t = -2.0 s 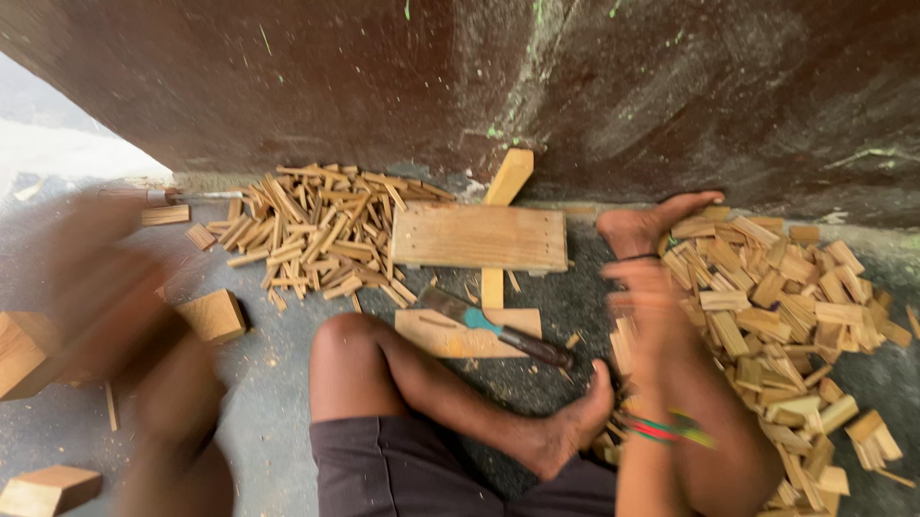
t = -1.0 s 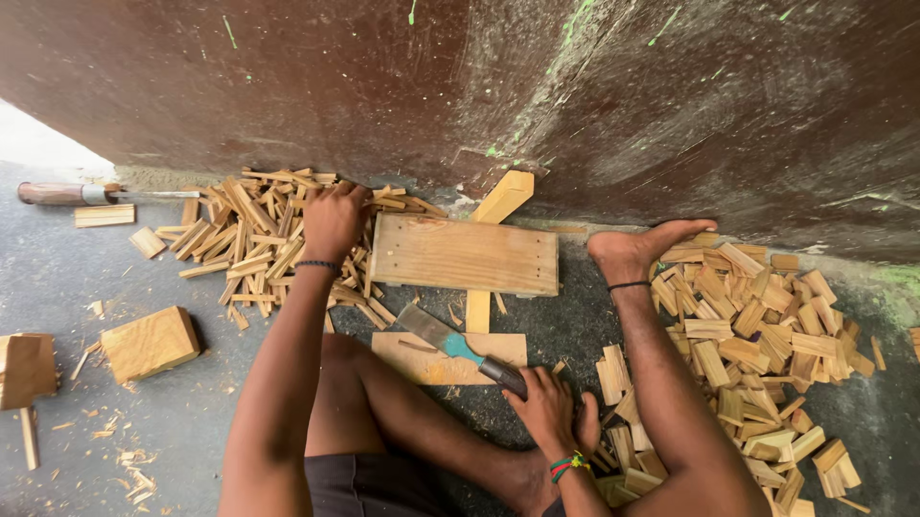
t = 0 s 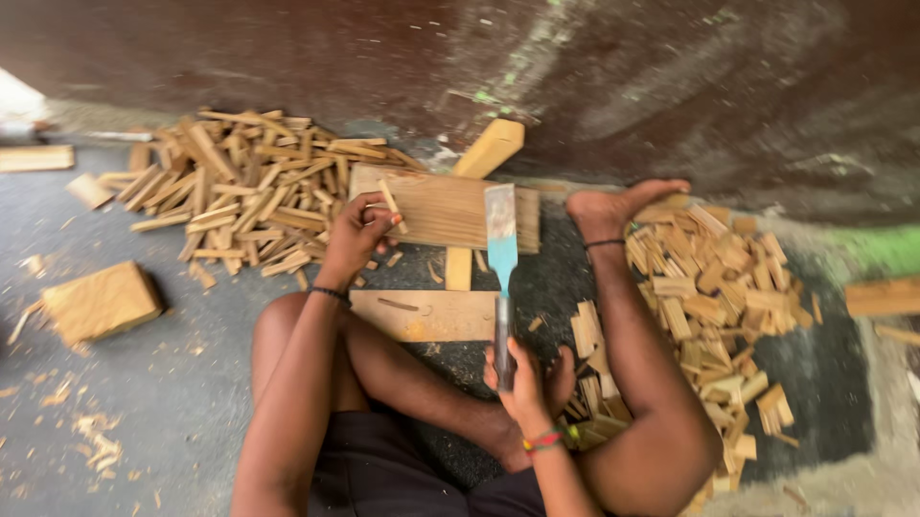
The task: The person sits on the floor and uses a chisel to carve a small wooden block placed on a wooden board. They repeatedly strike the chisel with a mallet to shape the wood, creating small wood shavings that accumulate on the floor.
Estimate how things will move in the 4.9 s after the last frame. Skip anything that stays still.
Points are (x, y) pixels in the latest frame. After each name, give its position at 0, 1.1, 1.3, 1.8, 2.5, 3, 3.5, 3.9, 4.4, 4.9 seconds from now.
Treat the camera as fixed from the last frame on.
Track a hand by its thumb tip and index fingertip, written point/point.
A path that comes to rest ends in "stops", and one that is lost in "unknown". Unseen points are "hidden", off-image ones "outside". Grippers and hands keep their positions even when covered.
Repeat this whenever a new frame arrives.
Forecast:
wide teal chisel with dark handle: (505, 284) (519, 288) (512, 299) (504, 305) (507, 304) (509, 301) (497, 316) (491, 306) (491, 306) (490, 296)
small thin wooden stick: (392, 205) (474, 192) stops
left hand: (394, 219)/(391, 203) (480, 205)/(463, 206) (481, 193)/(461, 191) (469, 223)/(470, 210) (471, 220)/(474, 211) (479, 219)/(472, 193) (525, 288)/(513, 258) (532, 292)/(517, 280) stops
right hand: (512, 353)/(495, 353) (495, 343)/(500, 344) (486, 350)/(491, 345) (488, 361)/(510, 333) (493, 354)/(517, 326) (493, 361)/(518, 332) (486, 365)/(509, 334) (489, 362)/(504, 333) (489, 357)/(504, 330) (487, 354)/(501, 331)

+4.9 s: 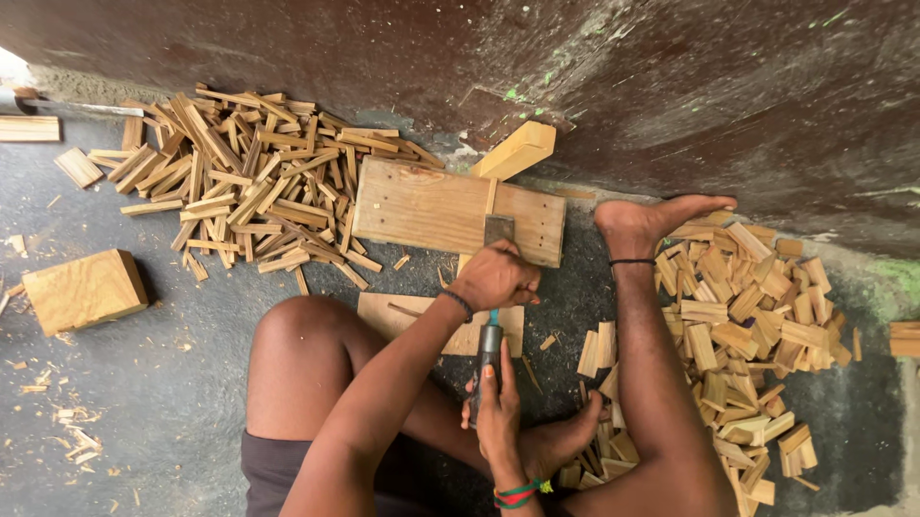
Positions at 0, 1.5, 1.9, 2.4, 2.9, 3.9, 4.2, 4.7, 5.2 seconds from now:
wide teal chisel with dark handle: (493, 319) (491, 331) (491, 329) (492, 300) (495, 281) (489, 333) (494, 329) (492, 321) (501, 294)
left hand: (537, 307)/(523, 293) (536, 316)/(521, 303) (537, 312)/(520, 302) (540, 286)/(514, 274) (543, 266)/(525, 252) (541, 322)/(514, 314) (547, 319)/(511, 310) (545, 303)/(511, 302) (556, 280)/(511, 272)
right hand: (485, 376)/(503, 348) (486, 383)/(506, 353) (487, 383)/(505, 356) (484, 353)/(502, 325) (486, 329)/(507, 302) (487, 383)/(506, 353) (483, 381)/(503, 353) (483, 368)/(505, 340) (482, 340)/(506, 314)

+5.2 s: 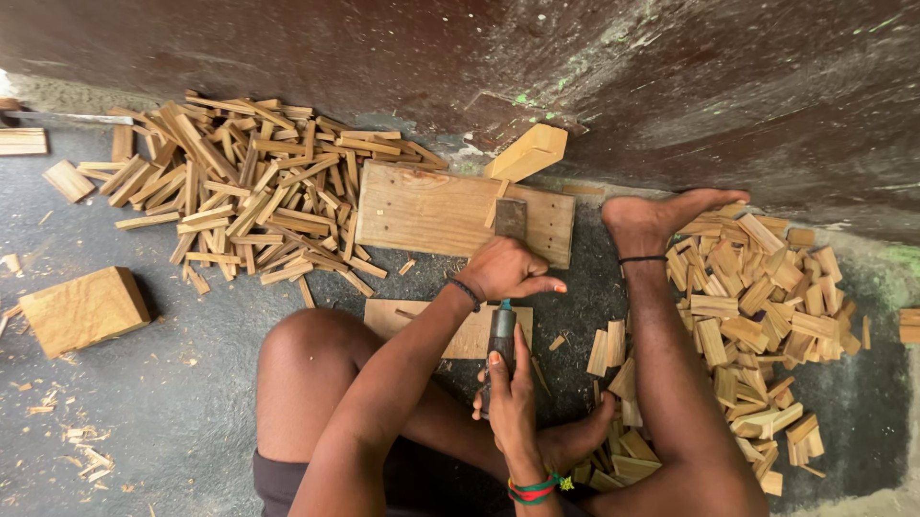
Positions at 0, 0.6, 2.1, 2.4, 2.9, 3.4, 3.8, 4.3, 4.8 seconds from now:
wide teal chisel with dark handle: (505, 304) (502, 286) (533, 322) (527, 321) (532, 321) (527, 323) (525, 323) (521, 338) (507, 338)
left hand: (561, 291)/(513, 281) (563, 268)/(533, 261) (492, 252)/(489, 213) (493, 250)/(488, 208) (488, 238)/(476, 206) (488, 238)/(492, 212) (494, 238)/(493, 209) (554, 307)/(545, 262) (564, 328)/(533, 316)
right hand: (487, 353)/(509, 324) (498, 331)/(516, 305) (520, 371)/(538, 344) (521, 371)/(540, 343) (522, 370)/(541, 344) (518, 371)/(537, 344) (516, 374)/(536, 345) (513, 385)/(531, 354) (506, 394)/(521, 361)

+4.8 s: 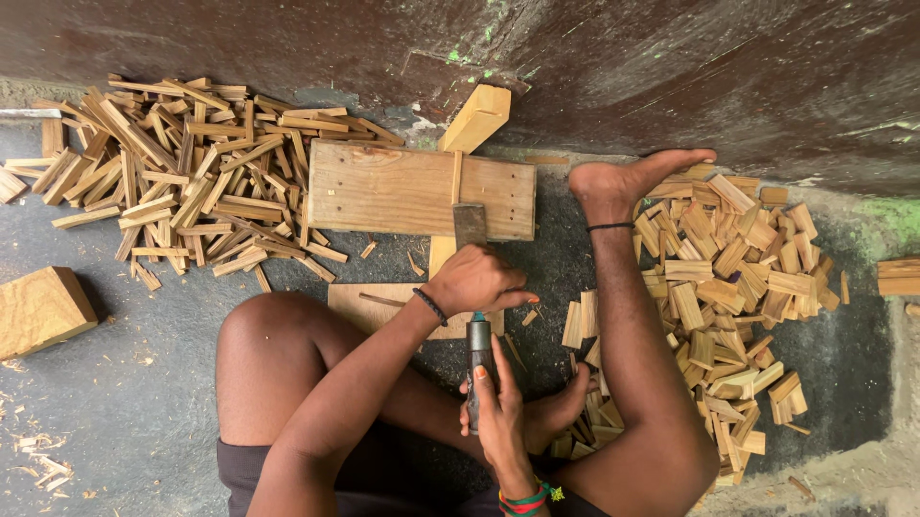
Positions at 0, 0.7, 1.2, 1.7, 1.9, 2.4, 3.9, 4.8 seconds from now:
wide teal chisel with dark handle: (477, 316) (474, 316) (472, 304) (471, 272) (470, 264) (481, 284) (474, 312) (468, 284)
left hand: (533, 302)/(503, 292) (531, 295)/(483, 288) (526, 286)/(480, 279) (527, 257)/(482, 249) (530, 247)/(484, 233) (532, 292)/(516, 260) (520, 296)/(487, 293) (518, 278)/(486, 265)
right hand: (479, 372)/(495, 339) (477, 367)/(494, 335) (468, 363)/(486, 330) (462, 327)/(481, 294) (460, 316)/(480, 284) (476, 332)/(492, 300) (471, 366)/(489, 333) (461, 329)/(481, 298)

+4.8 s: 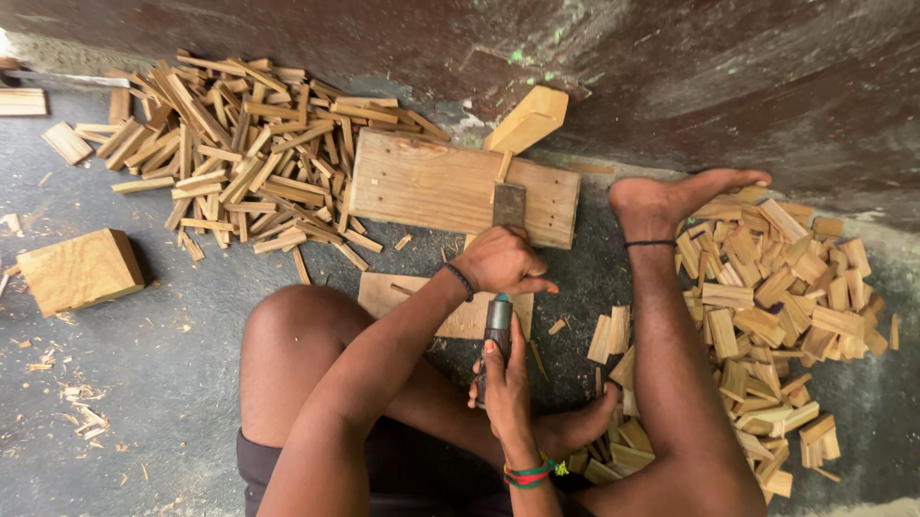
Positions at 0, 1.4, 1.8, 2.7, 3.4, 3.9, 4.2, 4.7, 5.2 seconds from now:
wide teal chisel with dark handle: (500, 296) (503, 306) (506, 308) (500, 272) (536, 300) stops
small thin wooden stick: (502, 172) (502, 172) (502, 172) (502, 172) (502, 172) (502, 190) stops
left hand: (551, 294)/(519, 278) (552, 300)/(516, 287) (559, 299)/(519, 284) (555, 261)/(537, 243) (483, 237)/(471, 210) (490, 236)/(486, 187) (490, 233)/(490, 197) (482, 224)/(477, 203) (495, 216)/(476, 206)
right hand: (490, 340)/(511, 310) (499, 355)/(516, 323) (709, 208)/(731, 194) (764, 183)/(726, 178) (761, 196)/(730, 186) (770, 193)/(735, 188) (760, 190)/(735, 184) (757, 195)/(731, 187) (756, 180)/(743, 187)

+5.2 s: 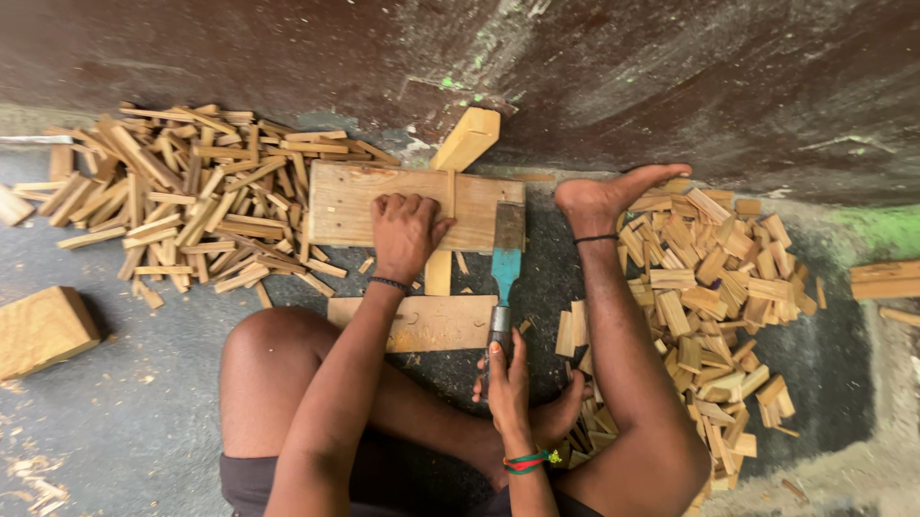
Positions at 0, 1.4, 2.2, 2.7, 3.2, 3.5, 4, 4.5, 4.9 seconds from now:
wide teal chisel with dark handle: (503, 300) (468, 321) (471, 318) (465, 315) (469, 283) (463, 272) (467, 274) (485, 319) (479, 318)
left hand: (452, 220)/(432, 213) (529, 304)/(505, 293) (526, 289)/(498, 286) (520, 290)/(481, 282) (528, 253)/(486, 247) (524, 242)/(487, 233) (526, 258)/(504, 242) (542, 306)/(517, 295) (531, 306)/(506, 299)
right hand: (679, 164)/(673, 174) (656, 150)/(690, 161) (676, 166)/(670, 174) (684, 180)/(656, 164) (685, 176)/(657, 173) (688, 171)/(655, 173) (690, 169)/(658, 169) (687, 179)/(662, 176) (685, 176)/(662, 176)

